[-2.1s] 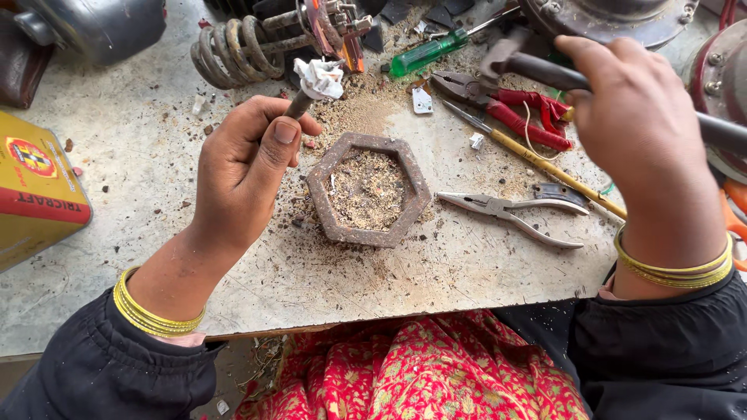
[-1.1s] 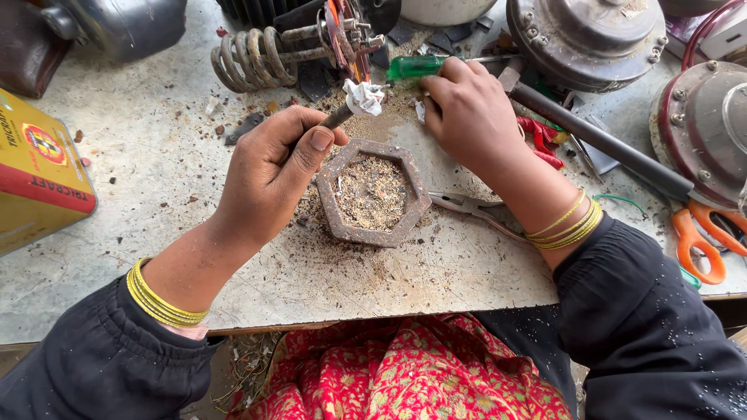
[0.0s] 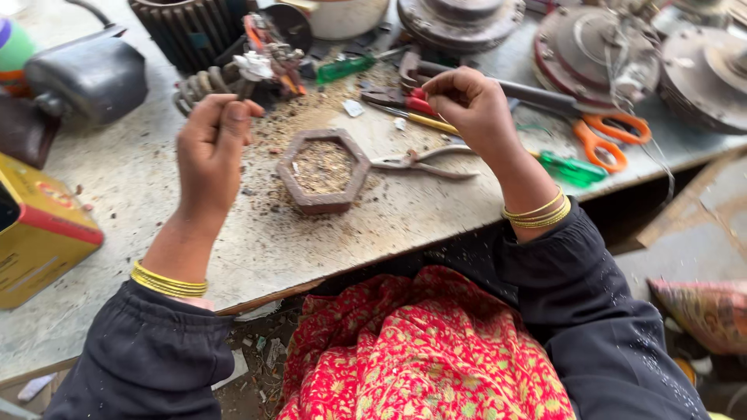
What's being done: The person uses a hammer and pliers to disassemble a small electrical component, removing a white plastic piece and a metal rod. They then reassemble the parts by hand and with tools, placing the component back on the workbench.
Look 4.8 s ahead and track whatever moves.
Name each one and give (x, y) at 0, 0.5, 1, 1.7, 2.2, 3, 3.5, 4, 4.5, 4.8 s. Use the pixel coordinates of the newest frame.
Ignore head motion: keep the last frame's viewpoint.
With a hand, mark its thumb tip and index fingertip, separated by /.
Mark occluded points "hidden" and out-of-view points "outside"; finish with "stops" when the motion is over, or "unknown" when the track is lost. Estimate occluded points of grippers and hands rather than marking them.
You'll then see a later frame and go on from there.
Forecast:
metal rod with white plastic end: (247, 82) (253, 100) (249, 103) (249, 102) (256, 106) (325, 148) (351, 190) (353, 195) (360, 206) (363, 212)
left hand: (242, 107)/(254, 115) (247, 121)/(256, 137) (249, 124)/(258, 139) (249, 120)/(258, 136) (253, 126)/(257, 136) (309, 159)/(300, 149) (330, 197)/(325, 178) (338, 200)/(328, 188) (348, 210)/(335, 194) (353, 217)/(347, 193)
right hand: (430, 101)/(426, 86) (570, 211)/(572, 206) (504, 202)/(505, 194) (501, 200)/(501, 190) (500, 206)/(499, 196) (440, 209)/(450, 194) (354, 206)/(366, 173) (362, 221)/(375, 177) (368, 226)/(389, 193) (372, 237)/(395, 203)

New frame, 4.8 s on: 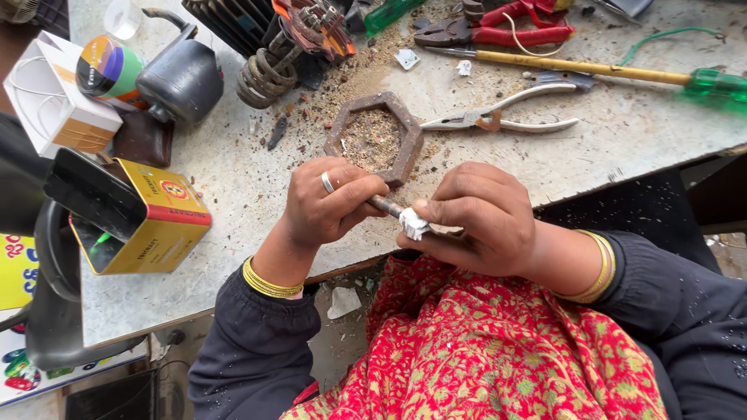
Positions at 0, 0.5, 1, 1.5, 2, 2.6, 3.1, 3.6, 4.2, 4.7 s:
metal rod with white plastic end: (394, 211) (415, 215) (437, 240) (481, 283) (509, 306) (525, 329) (526, 316) (528, 331) (531, 321) (542, 320)
left hand: (391, 212)/(382, 186) (398, 219)/(385, 196) (384, 222)/(392, 218) (445, 288)/(429, 281) (491, 321)/(466, 308) (469, 335)/(468, 332) (501, 333)/(472, 325) (506, 350)/(477, 338) (492, 338)/(490, 319) (520, 344)/(505, 327)
right hand: (404, 241)/(422, 207) (424, 237)/(431, 212) (471, 253)/(445, 242) (504, 295)/(489, 270) (524, 319)/(516, 292) (544, 334)/(540, 309) (547, 320)/(542, 302) (548, 339)/(548, 318) (560, 344)/(547, 299) (563, 332)/(554, 313)

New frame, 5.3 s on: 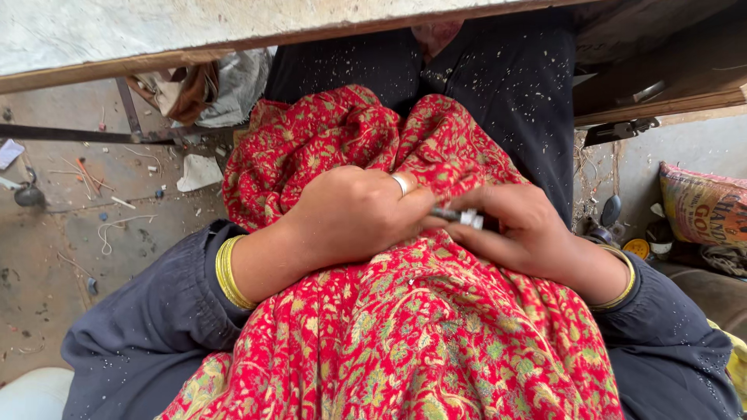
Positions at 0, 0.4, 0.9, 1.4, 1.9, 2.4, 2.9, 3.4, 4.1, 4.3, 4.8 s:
metal rod with white plastic end: (453, 216) (451, 219) (451, 184) outside outside outside outside outside outside outside outside
left hand: (432, 219)/(405, 209) (436, 229)/(402, 214) (420, 200)/(421, 175) outside outside outside outside outside outside outside outside
right hand: (451, 233)/(454, 209) (458, 236)/(455, 209) (462, 214)/(468, 168) outside outside outside outside outside outside outside outside

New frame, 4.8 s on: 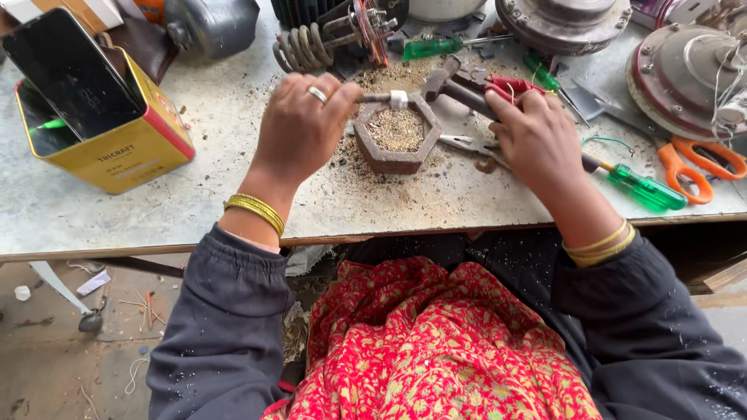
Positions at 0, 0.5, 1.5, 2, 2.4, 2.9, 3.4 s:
metal rod with white plastic end: (382, 98) (473, 264) (498, 340) (494, 341) (490, 335) (490, 329) (471, 284)
hammer with dark handle: (490, 111) (546, 170) stops
left hand: (358, 104)/(353, 92) (434, 264)/(449, 245) (485, 350)/(450, 346) (485, 352)/(467, 342) (487, 347)/(463, 342) (483, 338)/(469, 327) (453, 297)/(465, 315)
right hand: (488, 125)/(488, 83) (469, 289)/(484, 246) (506, 355)/(497, 313) (499, 358)/(485, 320) (493, 345)/(487, 325) (497, 342)/(495, 309) (509, 323)/(523, 274)

